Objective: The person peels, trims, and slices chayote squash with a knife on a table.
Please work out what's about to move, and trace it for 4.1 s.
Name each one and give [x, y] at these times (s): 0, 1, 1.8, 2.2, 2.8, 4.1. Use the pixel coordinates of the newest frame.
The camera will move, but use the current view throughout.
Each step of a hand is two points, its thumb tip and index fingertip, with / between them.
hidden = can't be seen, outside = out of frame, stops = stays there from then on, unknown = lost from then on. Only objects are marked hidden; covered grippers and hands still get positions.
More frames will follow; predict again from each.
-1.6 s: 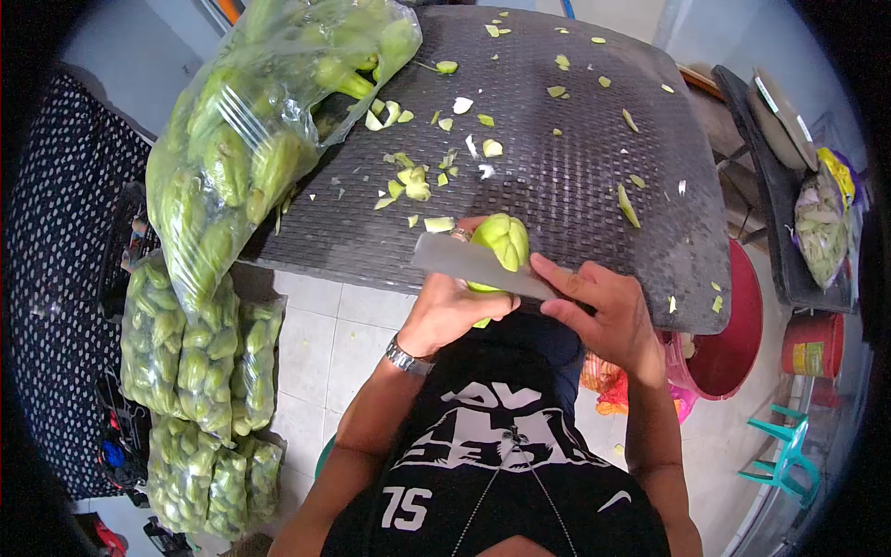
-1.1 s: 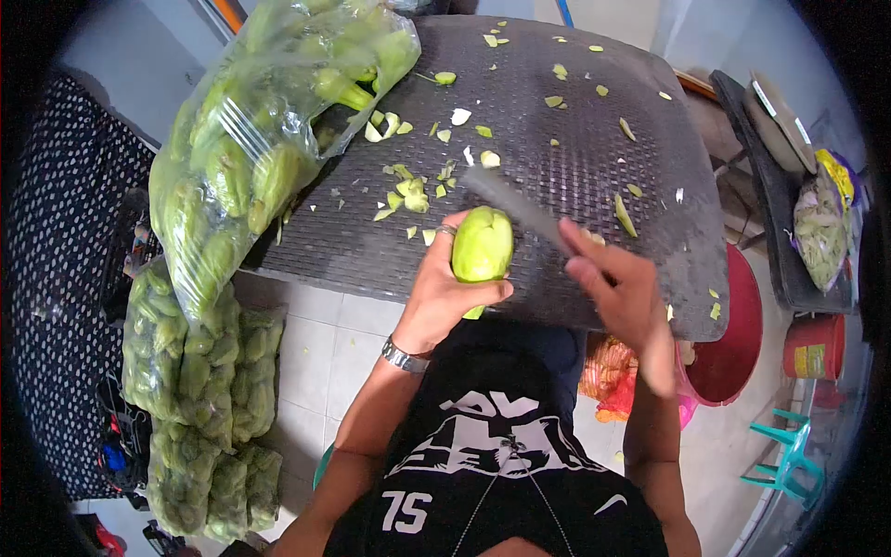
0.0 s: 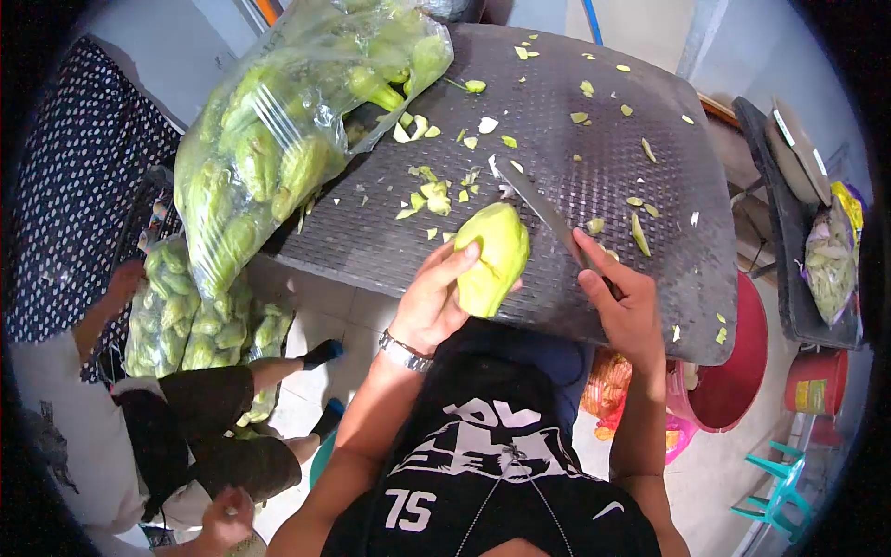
green chayote squash: [491, 256] [511, 260] [505, 261] [511, 270] [476, 243] [509, 290]
wide-bladed knife with black handle: [554, 223] [505, 280] [532, 244] [527, 258] [581, 211] [562, 239]
left hand: [472, 240]/[498, 225] [473, 228]/[521, 248] [497, 256]/[501, 231] [509, 275]/[510, 245] [444, 224]/[499, 226] [517, 342]/[541, 277]
right hand: [581, 276]/[582, 234] [549, 320]/[550, 271] [576, 297]/[574, 249] [572, 297]/[567, 252] [611, 258]/[615, 225] [588, 269]/[602, 254]

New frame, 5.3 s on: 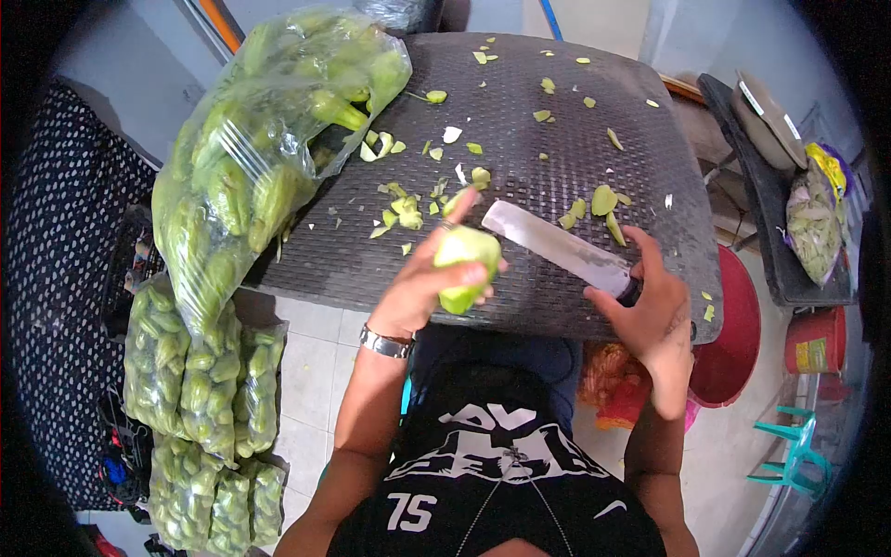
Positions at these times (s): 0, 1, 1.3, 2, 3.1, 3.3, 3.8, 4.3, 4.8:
green chayote squash: [466, 266] [488, 252] [478, 254] [488, 256] [495, 259] [498, 262] [496, 286] stops
wide-bladed knife with black handle: [571, 253] [578, 221] [578, 223] [569, 249] [489, 295] [488, 296] [535, 255] [512, 285] [558, 231]
left hand: [483, 269]/[471, 199] [441, 223]/[521, 222] [438, 245]/[510, 217] [445, 222]/[499, 218] [468, 231]/[504, 240] [469, 233]/[501, 240] [475, 243]/[508, 251] [477, 250]/[507, 241] [476, 247]/[511, 243]
right hand: [597, 292]/[631, 228] [589, 278]/[618, 242] [586, 283]/[615, 243] [570, 305]/[595, 254] [531, 348]/[529, 296] [532, 345]/[527, 295] [567, 305]/[570, 258] [553, 328]/[549, 279] [589, 277]/[588, 242]

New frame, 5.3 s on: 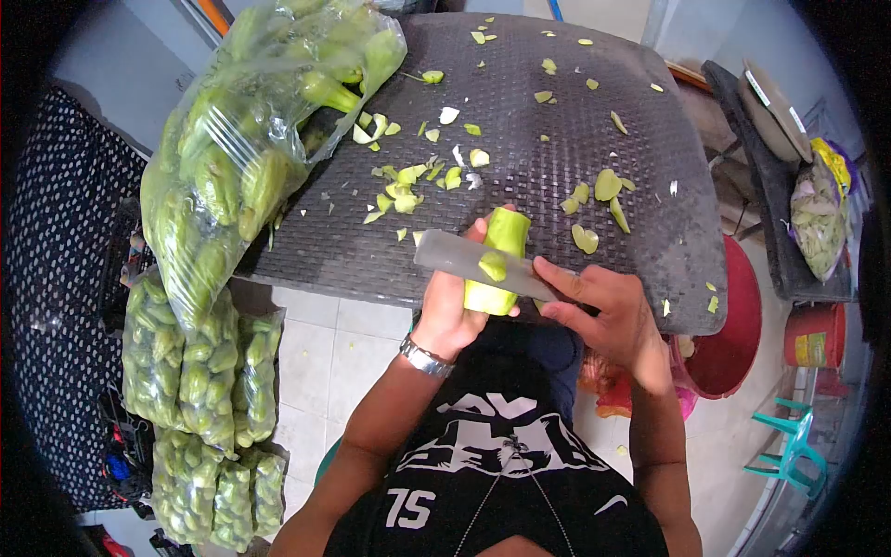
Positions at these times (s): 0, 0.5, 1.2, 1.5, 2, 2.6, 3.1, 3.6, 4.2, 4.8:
green chayote squash: [497, 259] [478, 252] [484, 243] [483, 259] [493, 241] [497, 241] [482, 266] [485, 244] [478, 253] [491, 241]
wide-bladed knife with black handle: [497, 269] [565, 210] [471, 291] [505, 257] [481, 272] [485, 274] [579, 203] [470, 299] [537, 230] [484, 285]
left hand: [468, 222]/[507, 212] [451, 213]/[494, 216] [458, 214]/[497, 218] [455, 217]/[490, 216] [461, 217]/[503, 219] [465, 221]/[503, 222] [454, 226]/[499, 228] [455, 211]/[497, 213] [452, 216]/[491, 213] [463, 222]/[504, 219]
right hand: [548, 313]/[541, 262] [596, 261]/[595, 233] [517, 336]/[512, 283] [544, 296]/[544, 251] [525, 323]/[523, 271] [531, 322]/[526, 271] [598, 241]/[601, 209] [520, 342]/[513, 290] [570, 277]/[569, 238] [531, 327]/[526, 278]

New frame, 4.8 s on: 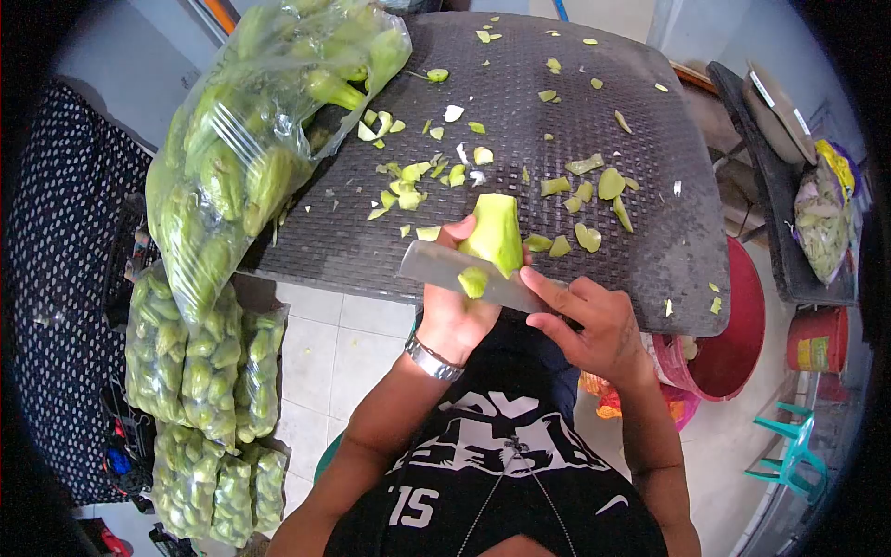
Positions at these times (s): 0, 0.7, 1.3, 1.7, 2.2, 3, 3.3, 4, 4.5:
wide-bladed knife with black handle: [486, 281] [495, 268] [592, 224] [591, 210] [482, 286] [509, 255] [490, 277] [494, 278] [539, 231]
left hand: [466, 218]/[507, 216] [463, 216]/[502, 212] [443, 205]/[482, 202] [443, 205]/[487, 197] [452, 207]/[495, 209] [457, 204]/[497, 206] [464, 206]/[501, 209] [467, 208]/[508, 213] [457, 206]/[499, 207]
right hand: [532, 324]/[528, 275] [544, 314]/[540, 263] [623, 229]/[578, 235] [607, 242]/[581, 232] [531, 341]/[528, 284] [560, 307]/[557, 263] [536, 323]/[533, 277] [546, 324]/[538, 273] [580, 280]/[574, 242]

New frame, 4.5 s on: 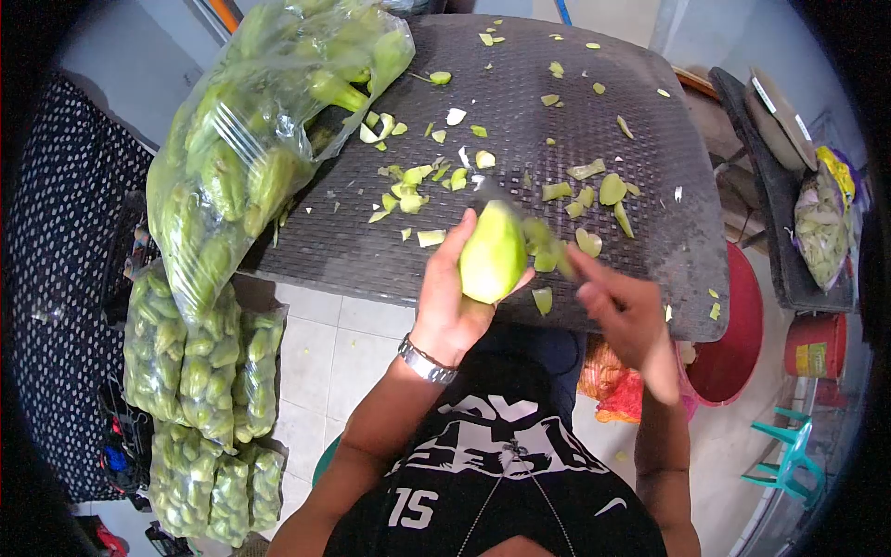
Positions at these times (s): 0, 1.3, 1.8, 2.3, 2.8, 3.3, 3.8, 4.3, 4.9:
green chayote squash: [493, 255] [504, 243] [494, 253] [505, 239] [491, 255] [506, 264] [495, 256] [513, 254] [496, 260]
wide-bladed knife with black handle: [540, 237] [478, 292] [569, 227] [486, 279] [590, 220] [511, 266] [592, 228] [497, 294] [610, 234]
left hand: [459, 211]/[501, 212] [475, 215]/[512, 220] [471, 216]/[497, 216] [476, 219]/[506, 218] [466, 217]/[499, 219] [473, 229]/[503, 230] [469, 211]/[504, 222] [485, 223]/[524, 236] [460, 218]/[509, 227]
right hand: [581, 286]/[575, 248] [527, 342]/[523, 291] [586, 272]/[581, 247] [537, 328]/[533, 277] [608, 257]/[595, 244] [562, 310]/[557, 260] [615, 264]/[599, 249] [549, 337]/[544, 287] [640, 243]/[609, 257]

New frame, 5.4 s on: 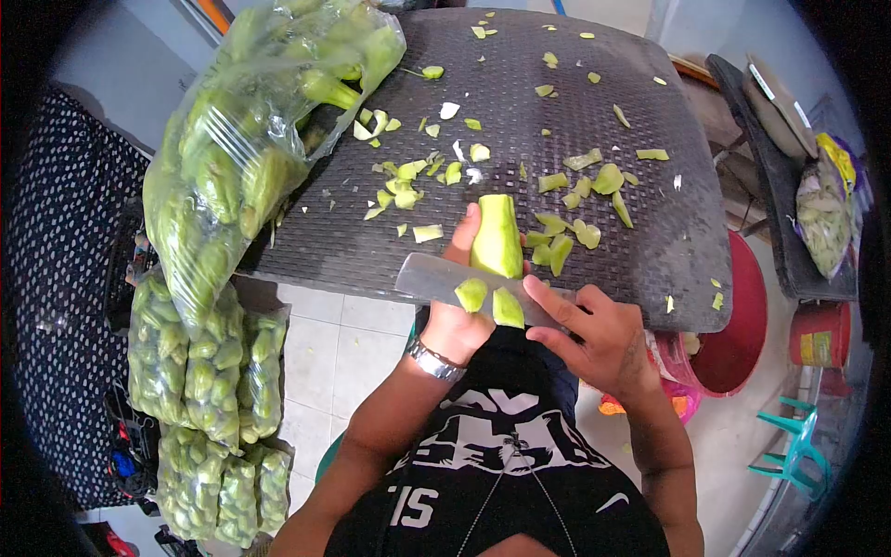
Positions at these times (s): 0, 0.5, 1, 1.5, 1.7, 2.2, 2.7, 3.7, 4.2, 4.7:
green chayote squash: [497, 242] [505, 273] [496, 242] [497, 244] [501, 274] [508, 277] [503, 274] [495, 247] [486, 253] [497, 240]
wide-bladed knife with black handle: [483, 292] [574, 210] [479, 290] [484, 289] [521, 242] [522, 252] [553, 213] [470, 295] [542, 211] [472, 281]
left hand: [466, 208]/[507, 217] [478, 222]/[527, 235] [464, 208]/[509, 215] [464, 208]/[510, 212] [474, 226]/[524, 230] [479, 232]/[525, 236] [469, 226]/[523, 235] [467, 210]/[516, 226] [463, 213]/[497, 215] [469, 205]/[509, 216]
right hand: [539, 341]/[534, 282] [593, 256]/[593, 219] [542, 337]/[533, 286] [538, 331]/[530, 282] [557, 302]/[559, 249] [569, 297]/[567, 250] [594, 264]/[594, 220] [522, 340]/[514, 295] [572, 280]/[572, 233] [526, 331]/[521, 284]

